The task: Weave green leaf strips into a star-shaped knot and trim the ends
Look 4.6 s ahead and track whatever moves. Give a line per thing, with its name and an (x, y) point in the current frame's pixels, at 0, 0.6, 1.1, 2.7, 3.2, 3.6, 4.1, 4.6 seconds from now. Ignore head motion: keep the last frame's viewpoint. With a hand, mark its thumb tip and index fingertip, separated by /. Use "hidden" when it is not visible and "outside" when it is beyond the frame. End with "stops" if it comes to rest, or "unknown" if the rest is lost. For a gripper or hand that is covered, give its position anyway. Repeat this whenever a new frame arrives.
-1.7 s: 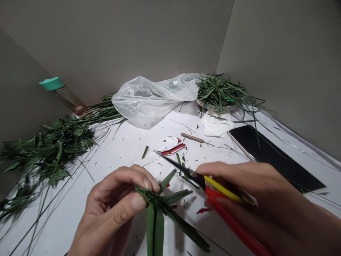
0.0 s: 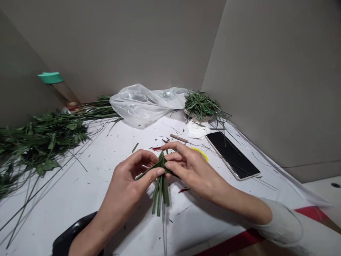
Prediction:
woven green leaf piece: (161, 169) (163, 164) (162, 163) (165, 177) (172, 162) (176, 163) (167, 171) (166, 168)
left hand: (164, 165)/(160, 164) (162, 163)/(161, 166) (156, 154)/(158, 159) (168, 173)/(167, 182) unknown
right hand: (165, 163)/(160, 152) (164, 163)/(169, 170) (163, 162)/(169, 168) (166, 187)/(158, 173) (168, 174)/(172, 167) (170, 166)/(176, 168) (165, 174)/(168, 174) (163, 171)/(169, 172)

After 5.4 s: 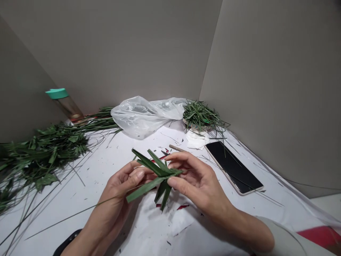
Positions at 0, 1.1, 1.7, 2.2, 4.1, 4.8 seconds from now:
woven green leaf piece: (163, 178) (162, 198) (163, 198) (158, 196) (155, 196) (154, 196)
wooden-handled awl: (177, 149) (177, 149) (177, 149) (177, 149) hidden (189, 165)
left hand: (151, 167)/(154, 163) (164, 190)/(161, 205) unknown
right hand: (166, 180)/(165, 163) (163, 181)/(167, 186) (162, 183)/(165, 185) (186, 153)/(182, 153) unknown

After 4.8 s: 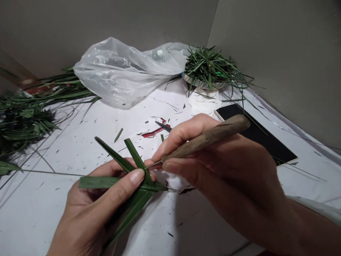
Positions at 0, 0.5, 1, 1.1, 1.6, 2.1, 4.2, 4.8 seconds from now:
woven green leaf piece: (142, 188) (142, 188) (141, 187) (141, 187) (140, 191) (138, 196) (146, 188) (147, 187)
wooden-handled awl: (201, 141) (202, 149) (202, 171) (202, 177) hidden hidden hidden (194, 172)
left hand: (151, 184)/(138, 155) (150, 185)/(138, 153) (150, 179)/(139, 155) (150, 179)/(140, 154) (149, 172)/(136, 171) (155, 180)/(144, 175) (147, 174)/(139, 175) (149, 180)/(139, 181)
right hand: (168, 168)/(156, 168) (170, 171)/(160, 162) (168, 179)/(158, 172) (167, 183)/(156, 176) (160, 211)/(145, 217) (126, 220)/(114, 214) unknown

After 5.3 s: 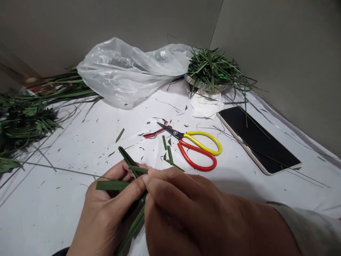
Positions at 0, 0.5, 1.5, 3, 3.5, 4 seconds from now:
woven green leaf piece: (139, 201) (150, 190) (145, 190) (155, 201) (157, 199) (166, 204)
wooden-handled awl: (197, 176) (198, 177) (186, 225) (176, 153) (177, 152) (178, 149)
left hand: (155, 176)/(146, 174) (154, 171)/(148, 172) (145, 172)/(140, 165) (163, 189)/(145, 173) (160, 187)/(149, 195) (168, 190)/(158, 188)
right hand: (153, 203)/(151, 214) (167, 180)/(164, 181) (162, 204)/(157, 210) (150, 180)/(173, 179) (149, 182)/(170, 175) (151, 181)/(176, 178)

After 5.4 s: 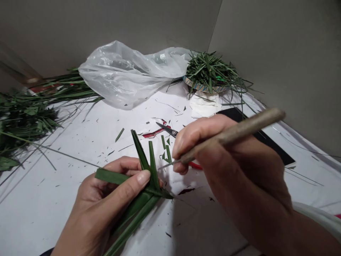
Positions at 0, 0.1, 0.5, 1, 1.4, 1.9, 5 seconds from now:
wooden-handled awl: hidden (223, 154) (218, 166) (215, 159) (215, 155) (215, 155) (191, 211)
left hand: (151, 177)/(145, 172) (150, 179)/(143, 172) (147, 173)/(143, 172) (146, 177)/(141, 164) (140, 166)/(142, 156) (147, 178)/(144, 174) (150, 169)/(142, 169)

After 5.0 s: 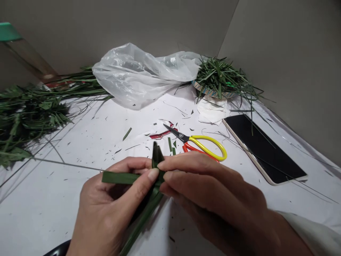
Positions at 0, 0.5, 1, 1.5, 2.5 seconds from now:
wooden-handled awl: (205, 217) (219, 194) (204, 169) (194, 151) (202, 159)
left hand: (159, 171)/(151, 169) (150, 161)/(144, 157) (151, 172)/(138, 169) (158, 177)/(149, 176) (161, 178)/(155, 176)
right hand: (170, 197)/(160, 192) (168, 188)/(176, 194) unknown

